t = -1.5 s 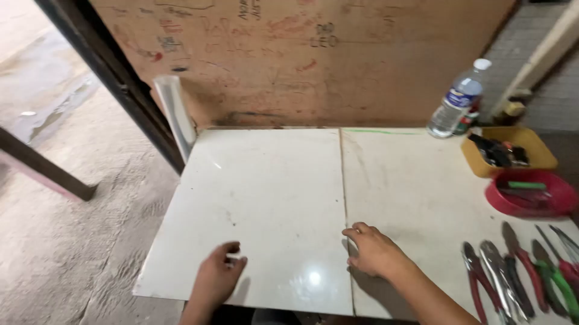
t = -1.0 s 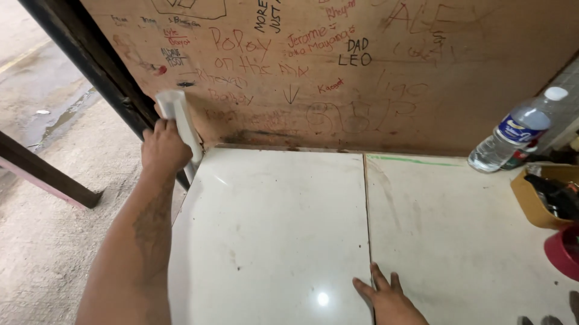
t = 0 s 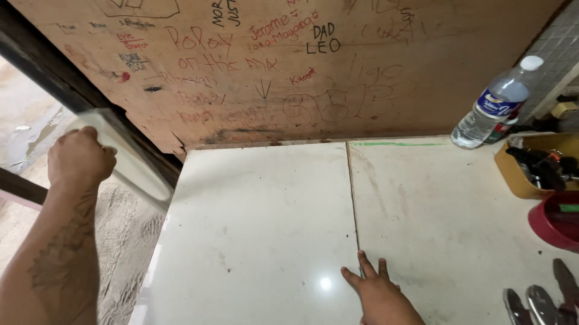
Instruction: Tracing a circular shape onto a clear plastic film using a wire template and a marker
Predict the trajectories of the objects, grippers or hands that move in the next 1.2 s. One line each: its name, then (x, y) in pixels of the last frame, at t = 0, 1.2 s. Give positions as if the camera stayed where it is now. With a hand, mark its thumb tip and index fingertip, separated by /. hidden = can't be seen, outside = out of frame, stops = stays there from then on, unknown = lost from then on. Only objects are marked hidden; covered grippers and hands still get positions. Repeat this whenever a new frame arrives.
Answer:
roll of clear plastic film: (127, 161) (246, 307)
left hand: (111, 150)/(97, 144) outside
right hand: (374, 322)/(343, 270) outside

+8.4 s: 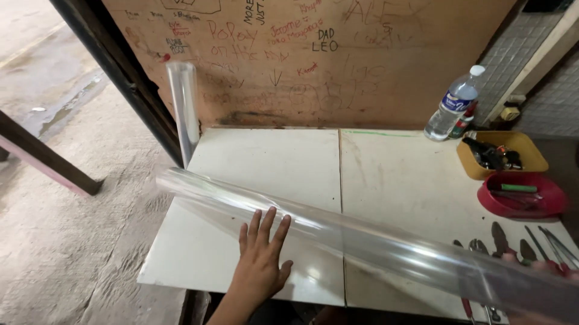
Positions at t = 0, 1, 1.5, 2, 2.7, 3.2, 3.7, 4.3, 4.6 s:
clear plastic film sheet: (353, 237) (313, 285) (338, 298) (312, 275) (301, 220) (297, 224) (293, 233) (268, 244) (265, 246)
left hand: (289, 264)/(286, 216) (258, 277)/(234, 270) (245, 272)/(248, 264) (244, 259)/(248, 260) (252, 274)/(234, 250) (249, 293)/(249, 278) (231, 309)/(229, 301) (198, 316)/(209, 311) (200, 319)/(203, 315)

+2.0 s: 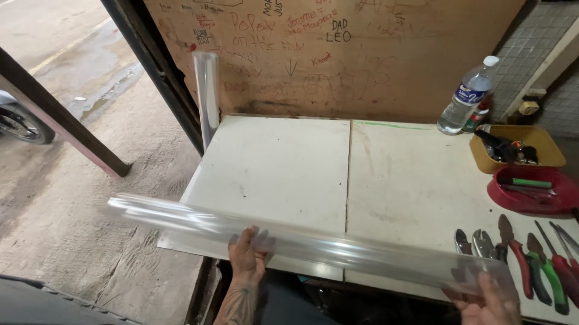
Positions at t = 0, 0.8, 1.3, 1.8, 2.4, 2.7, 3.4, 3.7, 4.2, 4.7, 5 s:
clear plastic film sheet: (312, 246) (307, 200) (302, 203) (294, 208) (268, 217) (264, 219) (277, 224) (276, 217) (285, 211) (239, 211) (222, 217)
left hand: (250, 228)/(254, 230) (257, 242)/(242, 222) (253, 260)/(254, 249) (236, 276)/(236, 269) (207, 285)/(217, 283) (209, 289)/(212, 286) (213, 301)/(182, 309) (224, 303)/(180, 298) outside/(171, 315) outside outside
right hand: (485, 277)/(483, 261) (497, 255)/(474, 253) (489, 263)/(466, 254) (465, 304)/(459, 284) outside/(431, 318) outside/(425, 318) (410, 324)/(419, 296) (346, 304)/(348, 270) outside/(223, 295) outside outside

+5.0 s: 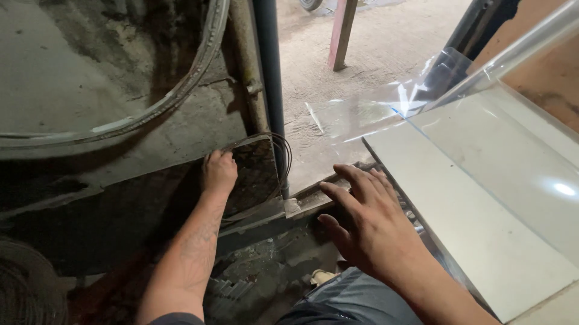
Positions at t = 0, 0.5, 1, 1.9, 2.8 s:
clear plastic film sheet: (484, 194) (480, 196) (492, 204) (488, 247) (488, 247)
circular wire template: hidden hidden (246, 184) (403, 172) outside
left hand: (230, 161)/(230, 157) (229, 155)/(227, 157) (267, 163)/(269, 153) (312, 134)/(324, 133) outside
right hand: (322, 218)/(322, 183) (325, 219)/(326, 183) (343, 223)/(345, 187) (497, 308)/(509, 281) outside

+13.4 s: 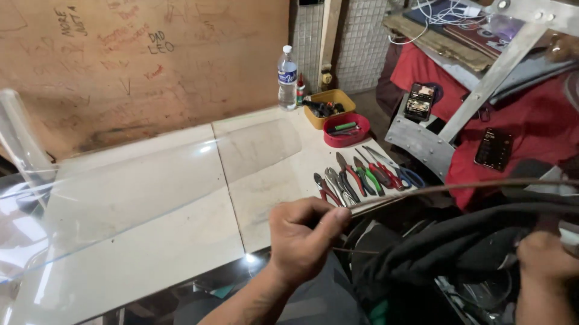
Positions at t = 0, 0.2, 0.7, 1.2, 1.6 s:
circular wire template: (470, 212) (458, 197) (353, 125) (291, 112) (257, 122)
dark cloth rag: (470, 239) (475, 240) (481, 293) (444, 243) hidden
left hand: (343, 217)/(343, 224) (328, 197)/(333, 205) (293, 180)/(300, 191) (241, 174)/(253, 191) (206, 176)/(219, 196)
right hand: (557, 234)/(552, 223) (574, 240)/(561, 218) (561, 278)/(561, 292) (451, 234)/(447, 237) (401, 253)/(402, 262)

